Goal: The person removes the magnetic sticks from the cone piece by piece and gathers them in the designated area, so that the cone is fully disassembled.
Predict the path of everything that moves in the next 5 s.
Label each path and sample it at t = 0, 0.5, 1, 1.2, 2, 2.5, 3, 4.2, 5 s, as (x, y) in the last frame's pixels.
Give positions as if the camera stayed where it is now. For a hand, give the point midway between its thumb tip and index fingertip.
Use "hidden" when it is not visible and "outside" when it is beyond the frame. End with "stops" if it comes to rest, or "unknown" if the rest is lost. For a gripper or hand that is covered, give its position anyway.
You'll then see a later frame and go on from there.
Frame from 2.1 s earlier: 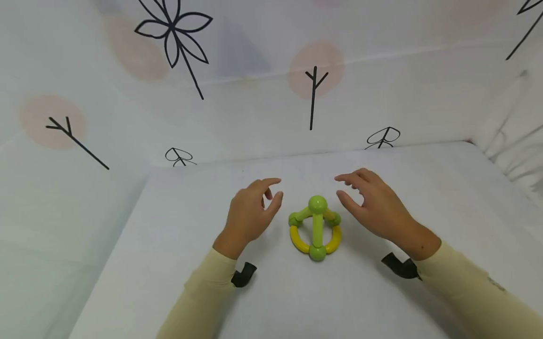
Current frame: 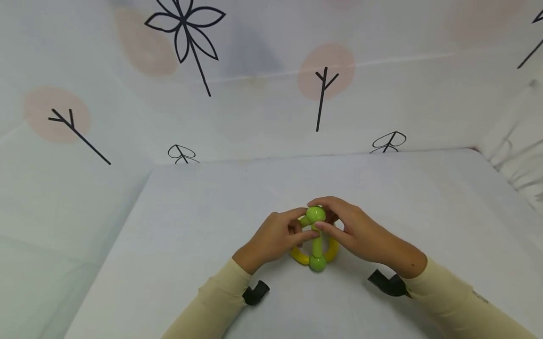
green magnetic ball: (316, 216) (318, 215) (318, 216) (319, 216) (333, 195) (347, 197) (348, 201) hidden hidden
lime straight magnetic stick: (305, 222) (305, 222) (305, 223) (305, 223) (306, 222) (305, 223) (307, 222) (284, 212) (274, 219)
yellow straight magnetic stick: (329, 220) (329, 220) (329, 220) (329, 220) (329, 220) (329, 220) (329, 220) (333, 211) (354, 216)
left hand: (325, 231) (327, 230) (328, 231) (328, 231) (327, 226) (326, 225) (326, 225) (297, 216) (282, 222)
right hand: (321, 217) (322, 216) (324, 216) (325, 215) (339, 195) (352, 198) (354, 201) (336, 221) (355, 221)

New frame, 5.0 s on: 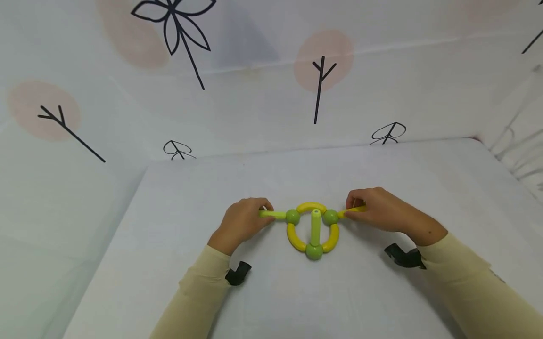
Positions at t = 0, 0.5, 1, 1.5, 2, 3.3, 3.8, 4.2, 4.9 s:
lime straight magnetic stick: (316, 228) (316, 228) (316, 228) (316, 228) (316, 228) (315, 229) (318, 222) (355, 179) (396, 192)
left hand: (280, 217) (281, 219) (281, 219) (281, 219) (281, 217) (322, 254) stops
right hand: (355, 216) (354, 217) (352, 218) (355, 209) (359, 202) (323, 234) (328, 222) (362, 181) (402, 189)

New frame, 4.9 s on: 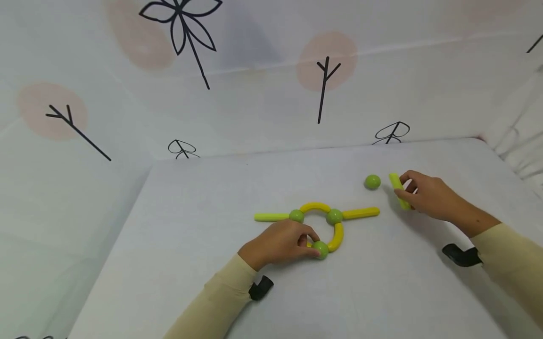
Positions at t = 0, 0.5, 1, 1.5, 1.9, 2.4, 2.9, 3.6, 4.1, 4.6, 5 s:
lime straight magnetic stick: (400, 191) (397, 195) (409, 205) stops
yellow straight magnetic stick: (361, 213) (361, 213) (361, 213) (361, 213) (359, 214) (357, 215) (355, 218) (356, 219) (355, 219) (365, 202) (413, 193)
left hand: (327, 252) (326, 252) (327, 252) (331, 235) (343, 215) (345, 219) stops
right hand: (406, 189) (402, 193) (414, 201) (376, 193) (363, 208) (359, 221) (357, 223) (357, 223) (358, 221) (368, 208) (415, 194)

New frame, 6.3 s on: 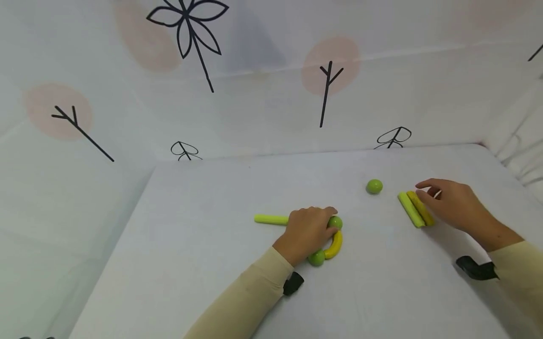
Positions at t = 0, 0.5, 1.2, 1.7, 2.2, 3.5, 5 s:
lime straight magnetic stick: (271, 219) (271, 219) (271, 217) (284, 206) (290, 205) (314, 214) (326, 228)
green magnetic ball: (316, 257) (316, 257) (315, 258) (285, 258) (279, 256) hidden hidden
green magnetic ball: hidden (297, 220) (298, 222) (299, 223) (299, 225) (304, 235) (304, 233)
green magnetic ball: (335, 223) (335, 223) (335, 228) (326, 253) (320, 263) (290, 274) (284, 270)
yellow curved magnetic stick: hidden (300, 247) (298, 245) (288, 230) (288, 229) (293, 229) hidden
yellow curved magnetic stick: hidden (316, 212) (316, 213) (317, 228) (317, 235) (307, 259) (303, 258)
yellow curved magnetic stick: (336, 245) (336, 245) (336, 249) (307, 268) (297, 270) (273, 267) (273, 267)
left hand: (346, 222) (311, 220) (302, 240) (298, 231) (299, 228) (304, 229) (315, 236)
right hand: (423, 192) (357, 204) (335, 220) (335, 240) (327, 242) (321, 262) (330, 235)

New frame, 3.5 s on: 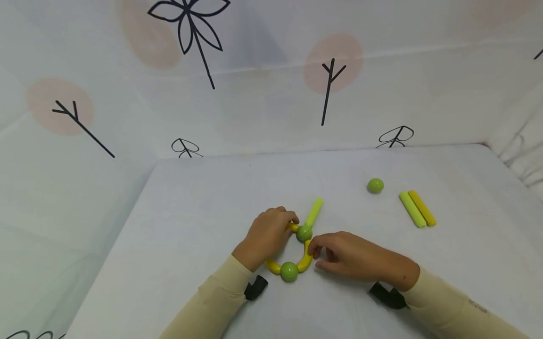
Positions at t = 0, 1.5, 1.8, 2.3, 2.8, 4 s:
lime straight magnetic stick: (315, 213) (326, 227) (326, 226) (328, 209) (396, 190) (431, 203)
left hand: (304, 227) (316, 235) stops
right hand: (320, 261) (330, 234) (329, 231) (331, 213) (398, 185) (436, 196)

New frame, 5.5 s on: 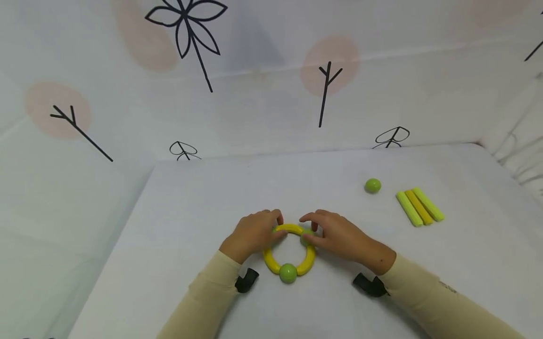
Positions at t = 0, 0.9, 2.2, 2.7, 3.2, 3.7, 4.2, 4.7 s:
green magnetic ball: hidden hidden hidden (277, 233) (283, 231) (288, 227) stops
green magnetic ball: (306, 238) (311, 239) (318, 246) (320, 255) (322, 272) stops
green magnetic ball: (288, 273) (290, 274) (287, 274) (285, 276) (278, 272) (278, 265) stops
yellow curved magnetic stick: (290, 228) (294, 229) (293, 224) (296, 226) (303, 228) (307, 226) (310, 227) (312, 226)
yellow curved magnetic stick: (307, 261) (310, 263) (311, 269) (309, 278) (300, 284) stops
left hand: (290, 231) (294, 231) (293, 228) (290, 234) (294, 236) (300, 231) stops
right hand: (310, 231) (316, 240) (321, 247) (327, 256) (327, 267) (322, 228) stops

